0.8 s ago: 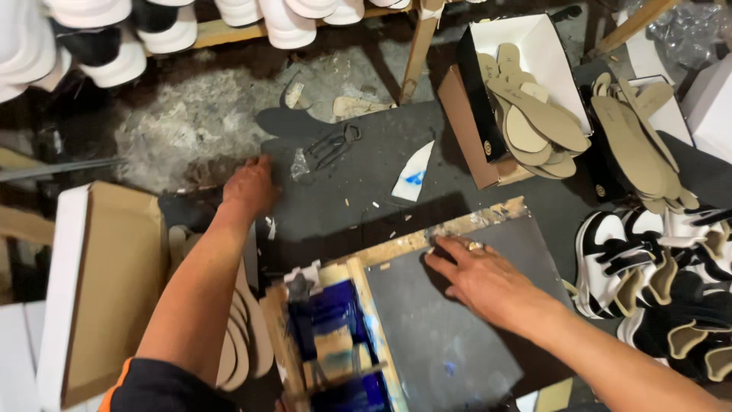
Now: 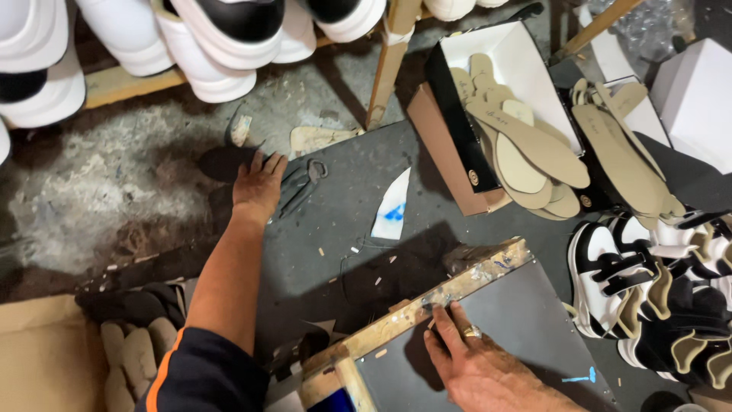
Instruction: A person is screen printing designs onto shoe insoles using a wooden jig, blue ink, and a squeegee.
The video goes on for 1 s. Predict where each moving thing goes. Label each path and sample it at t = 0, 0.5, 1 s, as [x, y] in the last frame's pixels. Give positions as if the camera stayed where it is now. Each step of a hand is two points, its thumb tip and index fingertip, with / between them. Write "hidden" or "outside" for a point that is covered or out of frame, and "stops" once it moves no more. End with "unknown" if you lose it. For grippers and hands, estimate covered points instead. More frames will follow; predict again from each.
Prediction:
black insole with blue print: [236, 164] [275, 211] [363, 317]
left hand: [262, 194]/[286, 163] [258, 198]/[261, 197] [364, 347]/[360, 346]
right hand: [454, 381]/[429, 338] [469, 369]/[426, 331] outside/[487, 375]

